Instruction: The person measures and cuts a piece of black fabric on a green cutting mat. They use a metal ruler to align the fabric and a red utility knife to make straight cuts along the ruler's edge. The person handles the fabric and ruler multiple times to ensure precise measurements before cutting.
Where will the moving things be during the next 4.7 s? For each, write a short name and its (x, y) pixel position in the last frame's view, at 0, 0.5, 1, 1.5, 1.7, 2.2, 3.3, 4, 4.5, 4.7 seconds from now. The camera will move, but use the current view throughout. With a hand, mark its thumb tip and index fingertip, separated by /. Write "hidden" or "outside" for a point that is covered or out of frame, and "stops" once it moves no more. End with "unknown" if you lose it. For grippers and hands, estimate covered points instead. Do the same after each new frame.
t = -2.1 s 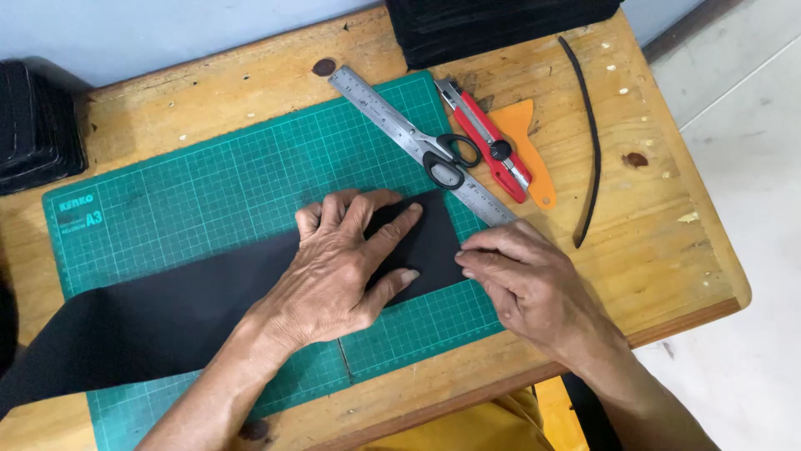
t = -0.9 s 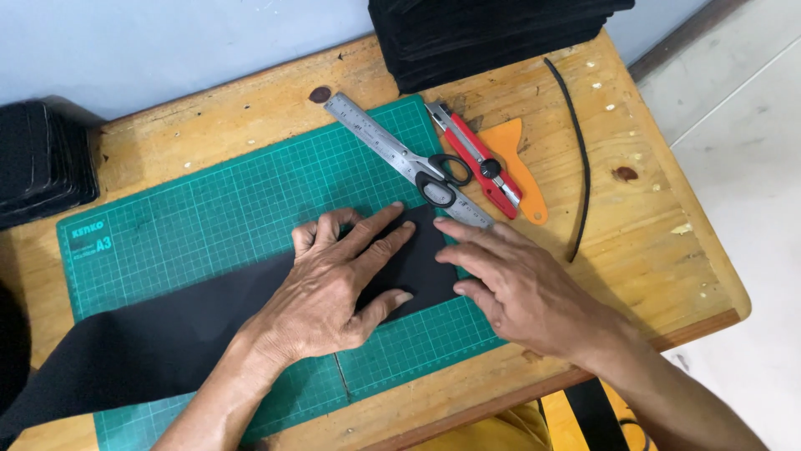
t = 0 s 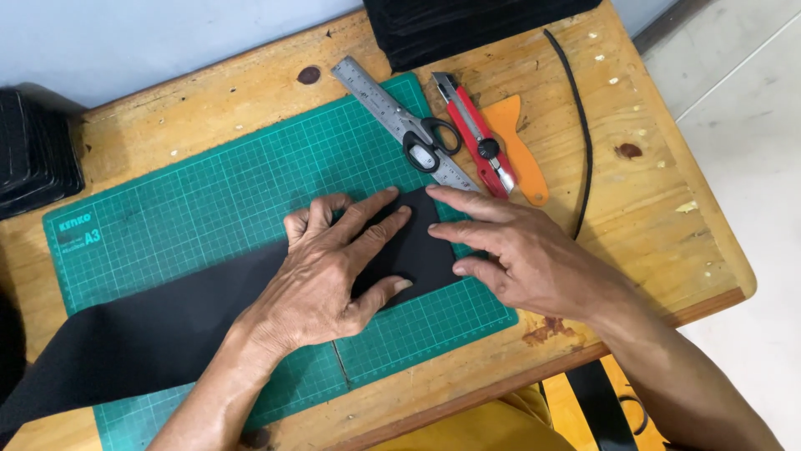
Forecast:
black fabric strip: (225, 303) (226, 303) (225, 303) (217, 310) (195, 313) (287, 293) (279, 298) (311, 279) (221, 307) (223, 307)
left hand: (403, 284)/(406, 209) (403, 284)/(406, 209) (408, 289)/(406, 208) (402, 291)/(403, 216) (365, 300)/(369, 229) (272, 344)/(267, 270) (250, 333)/(253, 278) (283, 324)/(301, 288) (338, 310)/(384, 272) (346, 318)/(384, 273)
right hand: (457, 271)/(429, 231) (458, 270)/(430, 230) (456, 268)/(430, 231) (443, 274)/(429, 234) (441, 275)/(420, 231) (445, 277)/(415, 235) (443, 273)/(410, 238) (441, 273)/(416, 237) (445, 271)/(418, 235) (449, 266)/(419, 232)

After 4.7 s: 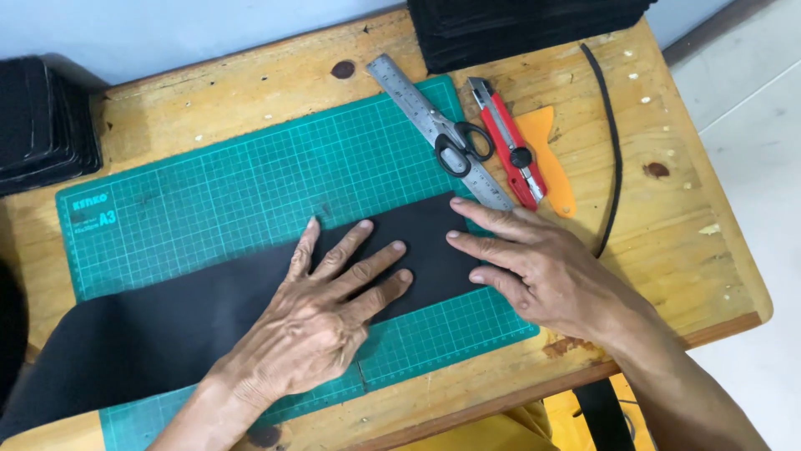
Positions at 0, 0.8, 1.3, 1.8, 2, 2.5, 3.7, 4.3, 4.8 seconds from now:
black fabric strip: (244, 301) (250, 300) (242, 303) (240, 302) (244, 300) (246, 301) (228, 310) (275, 304) (261, 307)
left hand: (365, 319)/(410, 276) (381, 311)/(415, 281) (388, 312)/(415, 280) (389, 312)/(415, 274) (387, 310)/(415, 275) (402, 313)/(426, 273) (396, 320)/(414, 260) (239, 352)/(238, 292) (212, 363)/(201, 303)
right hand: (474, 273)/(446, 237) (473, 272)/(454, 235) (461, 280)/(457, 241) (462, 280)/(457, 243) (466, 277)/(454, 240) (477, 281)/(455, 244) (448, 280)/(455, 246) (461, 285)/(452, 239) (462, 281)/(456, 235)

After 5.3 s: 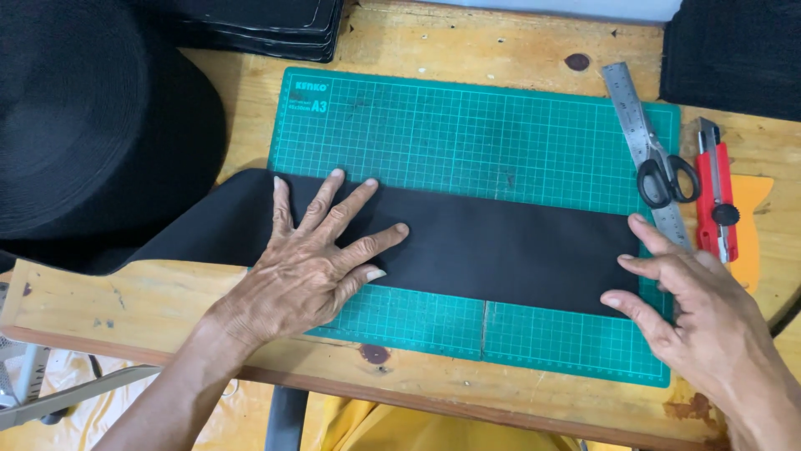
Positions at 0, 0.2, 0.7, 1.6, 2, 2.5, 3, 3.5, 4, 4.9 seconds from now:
right hand: (611, 306)/(622, 261) (608, 305)/(620, 260) (608, 302)/(619, 262) (617, 300)/(621, 268) (637, 305)/(620, 271) (640, 310)/(628, 269) (642, 307)/(639, 259) (642, 311)/(630, 259) (651, 306)/(622, 267) (647, 307)/(620, 266)

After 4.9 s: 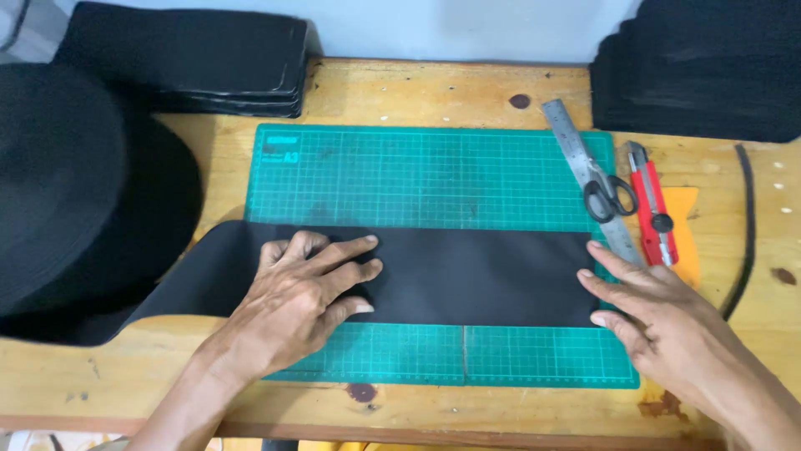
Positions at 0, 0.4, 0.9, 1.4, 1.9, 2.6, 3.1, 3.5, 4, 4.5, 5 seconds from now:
black fabric strip: (400, 276) (409, 273) (406, 272) (405, 274) (404, 275) (409, 273) (423, 274) (427, 274) (417, 274) (399, 274) (396, 274)
metal ruler: (606, 213) (606, 213) (612, 218) (613, 225) (674, 248) (496, 298) (398, 269) (398, 270) (376, 262) (356, 253) (357, 251)
left hand: (364, 305)/(378, 266) (364, 300)/(382, 266) (367, 302)/(384, 267) (367, 302)/(384, 267) (367, 302)/(383, 269) (369, 302)/(384, 267) (366, 303)/(382, 269) (373, 293)/(381, 273) (396, 304)/(385, 233) (360, 300)/(362, 224) (358, 295)/(360, 222)
right hand: (608, 314)/(580, 278) (599, 315)/(577, 273) (623, 253)/(637, 246) (623, 250)/(644, 233) (688, 258)/(682, 270) (499, 323)/(508, 315) (451, 291)/(453, 262) (549, 305)/(556, 260) (552, 304)/(563, 265) stops

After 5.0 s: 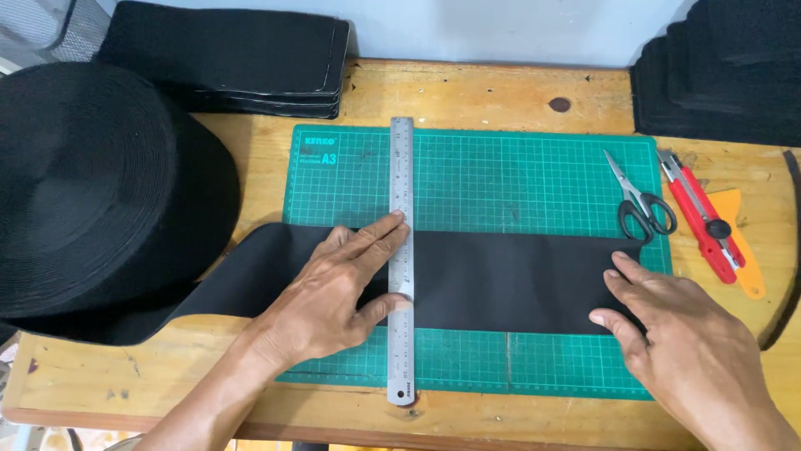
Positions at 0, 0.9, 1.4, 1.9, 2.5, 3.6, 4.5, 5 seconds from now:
left hand: (404, 301)/(406, 227) (401, 301)/(407, 226) (402, 303)/(406, 226) (403, 300)/(407, 224) (402, 298)/(406, 222) (402, 341)/(403, 226) stops

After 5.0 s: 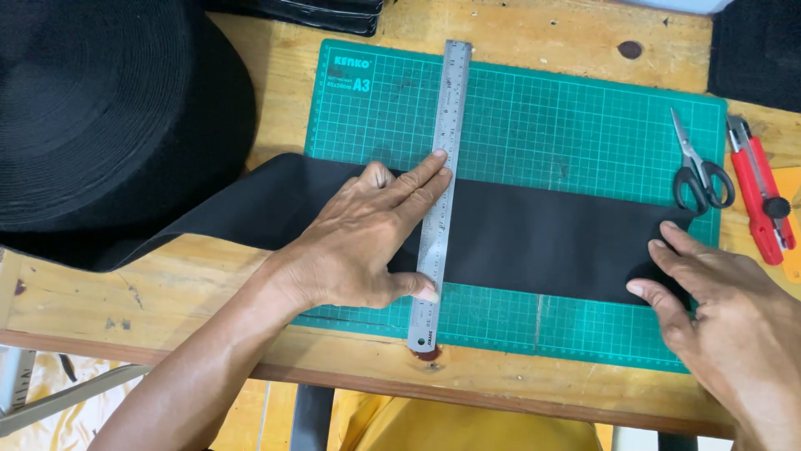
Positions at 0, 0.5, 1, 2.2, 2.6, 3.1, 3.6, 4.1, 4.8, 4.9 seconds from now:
left hand: (434, 298)/(447, 170) (433, 300)/(448, 170) (428, 304)/(430, 213) (452, 267)/(437, 234) (436, 258)/(437, 223) (442, 258)/(456, 160) (443, 261)/(455, 160) (439, 259)/(453, 167) (442, 260)/(450, 195) (442, 260)/(451, 197)
right hand: (641, 289)/(658, 241) (644, 287)/(660, 241) (641, 287)/(656, 246) (638, 286)/(652, 244) (640, 283)/(653, 241) (640, 283)/(655, 242) (640, 284)/(654, 241) (464, 341)/(483, 283) (488, 21)/(483, 29) (469, 24)/(469, 38)

